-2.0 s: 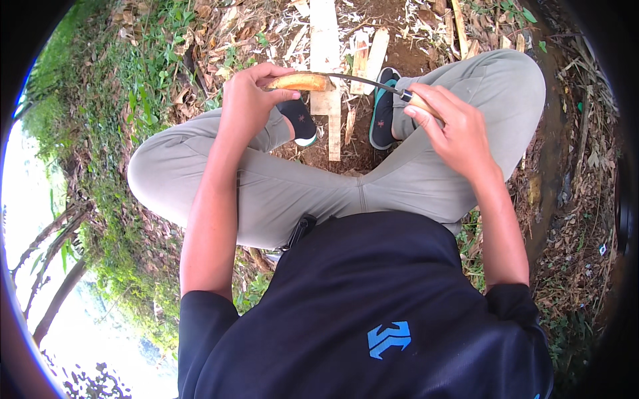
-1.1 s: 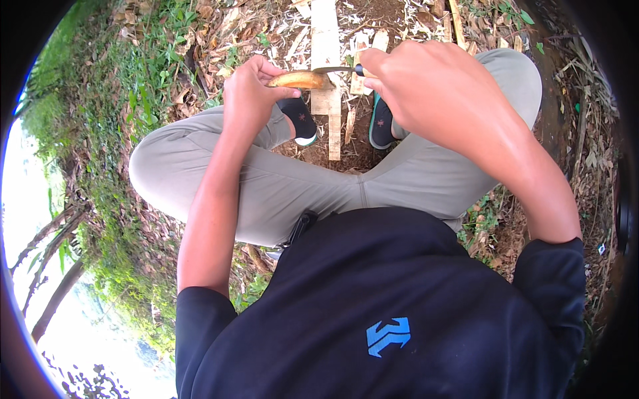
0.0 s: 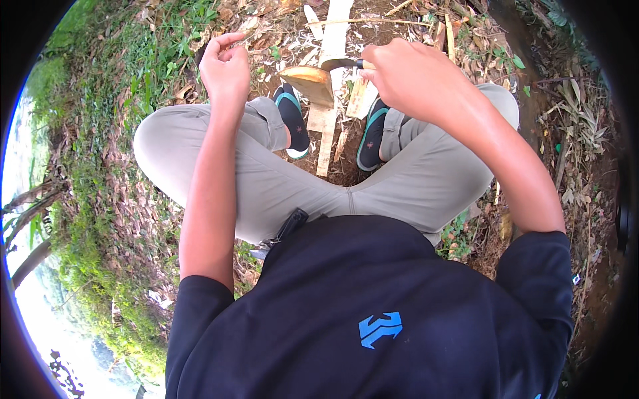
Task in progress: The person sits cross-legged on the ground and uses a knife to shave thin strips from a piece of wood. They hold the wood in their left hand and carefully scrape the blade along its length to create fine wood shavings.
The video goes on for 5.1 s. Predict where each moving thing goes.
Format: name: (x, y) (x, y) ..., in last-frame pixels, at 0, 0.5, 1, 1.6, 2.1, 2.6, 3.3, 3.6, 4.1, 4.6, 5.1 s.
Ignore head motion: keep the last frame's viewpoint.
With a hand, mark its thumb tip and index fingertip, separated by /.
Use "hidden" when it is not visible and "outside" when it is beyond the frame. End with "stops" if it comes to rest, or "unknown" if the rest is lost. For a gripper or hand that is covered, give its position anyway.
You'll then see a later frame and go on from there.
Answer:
curved knife with wooden handle: (351, 63) (385, 58) (365, 94) (364, 102) (381, 106) (368, 115) (359, 87) (349, 81) (344, 75) (342, 102) (343, 114)
wood chunk with bark: (310, 84) (322, 64) (315, 77) (310, 80) (312, 80) (311, 81) (324, 85) (318, 89) (318, 88) (290, 91) (294, 95)
left hand: (241, 49)/(243, 37) (302, 54)/(281, 50) (311, 56)/(283, 46) (298, 59)/(286, 55) (301, 63)/(291, 55) (302, 64)/(290, 56) (319, 68)/(302, 61) (307, 61)/(302, 67) (302, 60)/(301, 69) (264, 67)/(270, 70) (263, 67)/(271, 71)
right hand: (380, 71)/(387, 70) (393, 73)/(399, 74) (376, 114)/(384, 111) (372, 115)/(378, 120) (397, 123)/(403, 116) (388, 132)/(387, 119) (386, 77)/(393, 75) (360, 59)/(362, 53) (365, 54)/(363, 48) (370, 115)/(370, 110) (363, 125)/(359, 114)

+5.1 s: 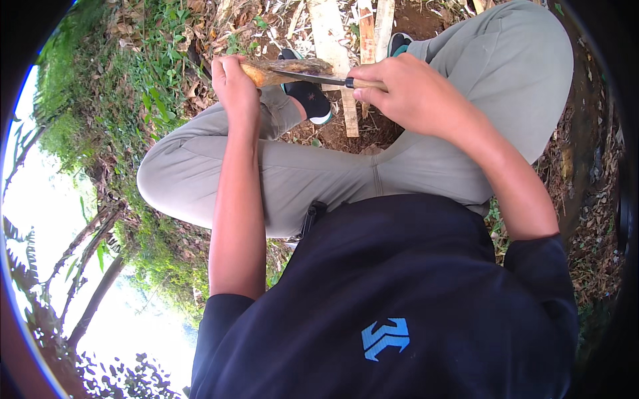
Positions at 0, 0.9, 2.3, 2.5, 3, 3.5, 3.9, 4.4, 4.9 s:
curved knife with wooden handle: (334, 81) (332, 76) (309, 80) (316, 82) (322, 82) (320, 88) (323, 79) (325, 81) (317, 78)
left hand: (231, 59)/(242, 58) (235, 54)/(247, 55) (231, 62)/(239, 63) (232, 62)/(240, 64) (232, 59)/(241, 61) (228, 60)/(242, 61) (235, 57)/(246, 56) (239, 51)/(252, 50) (241, 50)/(250, 50)
right hand: (363, 89)/(358, 73) (375, 98)/(376, 88) (353, 97)/(353, 93) (345, 103)/(358, 101) (337, 90)/(378, 99) (335, 93)/(377, 109) (345, 90)/(382, 92) (361, 93)/(389, 91) (342, 91)/(373, 92)

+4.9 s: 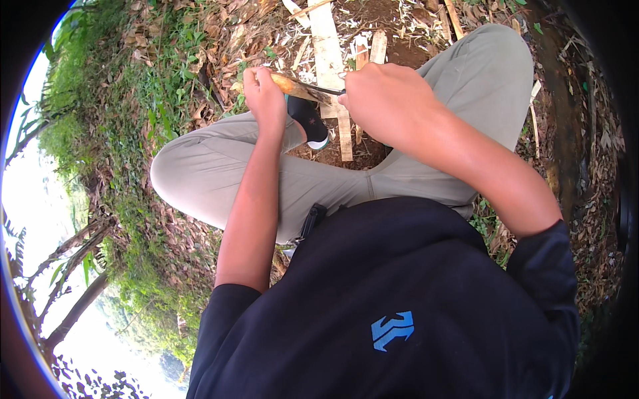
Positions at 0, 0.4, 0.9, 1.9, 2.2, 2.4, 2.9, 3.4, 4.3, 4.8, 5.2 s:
curved knife with wooden handle: (326, 91) (303, 83) (329, 91) (322, 97) (328, 93) (329, 93) (310, 92) (321, 104) (314, 91) (318, 98) (315, 107)
wood chunk with bark: (290, 87) (284, 87) (286, 88) (285, 89) (288, 89) (292, 88) (284, 88) (287, 94) (292, 92) (288, 93) (284, 99)
left hand: (261, 70)/(268, 71) (254, 73)/(259, 77) (256, 72)/(262, 76) (259, 71)/(264, 73) (261, 72)/(266, 74) (267, 71)/(270, 73) (255, 74)/(259, 79) (255, 76)/(262, 77) (268, 74)/(271, 77) (254, 78)/(259, 81) (252, 80)/(259, 81)
right hand: (346, 101)/(369, 104) (339, 92)/(344, 93) (342, 98)/(366, 104) (337, 106)/(368, 123) (346, 99)/(374, 111) (349, 103)/(372, 112) (333, 110)/(344, 108) (331, 120)/(353, 122) (344, 115)/(353, 115) (336, 117)/(349, 124) (329, 122)/(351, 141)

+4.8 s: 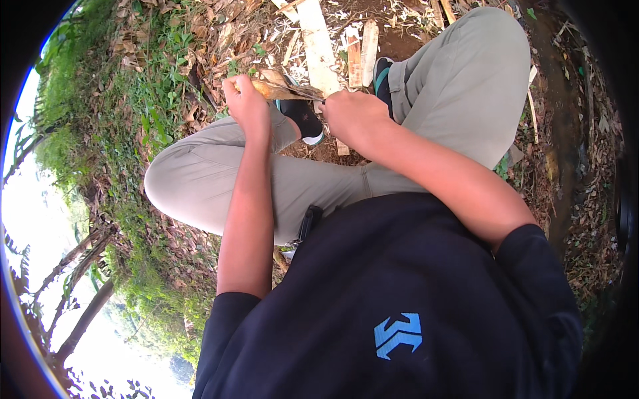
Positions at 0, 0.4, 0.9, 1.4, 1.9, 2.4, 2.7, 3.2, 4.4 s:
curved knife with wooden handle: (308, 96) (306, 105) (311, 98) (305, 101) (307, 110) (316, 104) (313, 96) (313, 104) hidden
wood chunk with bark: (277, 92) (273, 98) (286, 98) (279, 100) (276, 98) (282, 97) (292, 95) (283, 102) (282, 94)
left hand: (241, 79)/(246, 82) (239, 82)/(246, 82) (256, 80)/(260, 82) (247, 84)/(251, 86) (243, 81)/(249, 84) (247, 79)/(252, 82) (267, 78)/(270, 82) (252, 87)/(256, 89) (274, 78)/(262, 78)
right hand: (327, 113)/(341, 120) (321, 119)/(345, 137) (339, 121)/(345, 119) (327, 123)/(340, 123) (316, 126)/(340, 146) (330, 118)/(348, 127) (349, 128)/(344, 123) (335, 124)/(345, 123) (345, 48)/(349, 55)

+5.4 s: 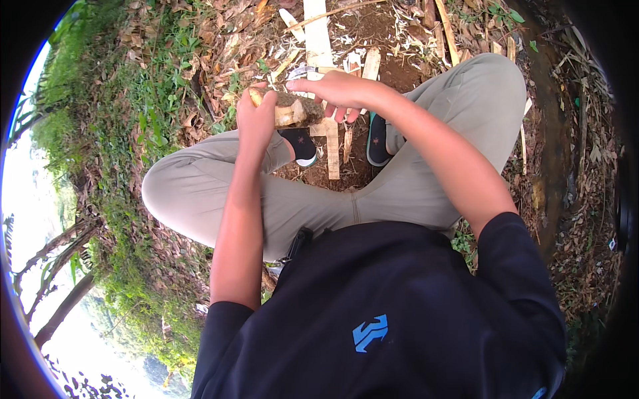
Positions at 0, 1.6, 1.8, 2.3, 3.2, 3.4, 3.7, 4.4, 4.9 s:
curved knife with wooden handle: (308, 72) (308, 72) (308, 72) (308, 72) (308, 72) (308, 72) (308, 72) (317, 67) (339, 31)
wood chunk with bark: (290, 108) (284, 100) (289, 102) (303, 100) (301, 102) (298, 102) (295, 101) (285, 95) (283, 103)
pale split wood strip: hidden (309, 124) (323, 128) (339, 127) (345, 40) (342, 42) (345, 1) (350, 18) (350, 18)
left hand: (272, 94)/(265, 89) (269, 88)/(263, 81) (278, 87)/(275, 78) (297, 91)/(295, 79) (291, 91)/(280, 79) (288, 88)/(275, 77) (289, 90)/(270, 71) (278, 106)/(260, 70) (274, 112)/(255, 83)
right hand: (293, 91)/(322, 107) (322, 132)/(333, 145) (340, 137)/(352, 146) (359, 136)/(370, 140) (360, 55)/(369, 69) (357, 55)/(360, 70) (351, 30)/(348, 38) (338, 73)/(336, 67) (350, 46)/(356, 45)

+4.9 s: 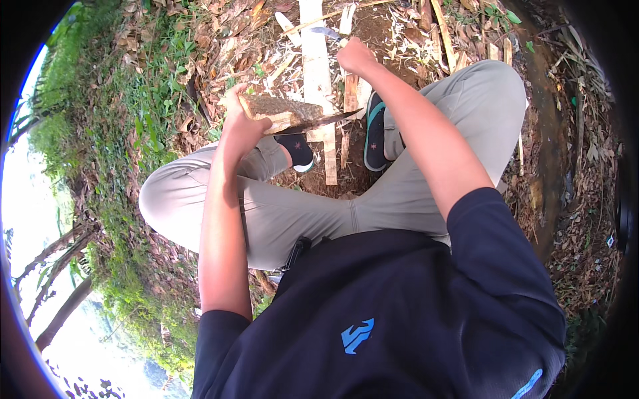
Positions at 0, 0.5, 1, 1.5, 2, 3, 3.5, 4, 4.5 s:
curved knife with wooden handle: (333, 35) (318, 124) (312, 145) (314, 149) (310, 147) (312, 141) (334, 140) (341, 125) (338, 133)
wood chunk with bark: (278, 111) (281, 120) (284, 120) (287, 122) (285, 122) (284, 120) (295, 119) (300, 96) (294, 98)
left hand: (269, 120)/(250, 90) (239, 100)/(244, 99) (243, 112)/(248, 104) (242, 111)/(243, 106) (237, 113)/(236, 114) (236, 107)/(247, 99) (259, 99)/(267, 90) (272, 103)/(221, 92) (309, 109)/(282, 84)
right hand: (344, 49)/(351, 49) (329, 131)/(338, 142) (332, 158)/(340, 167) (330, 161)/(341, 170) (320, 162)/(332, 169) (326, 149)/(335, 160) (349, 151)/(363, 154) (358, 136)/(370, 139) (354, 139)/(359, 157)

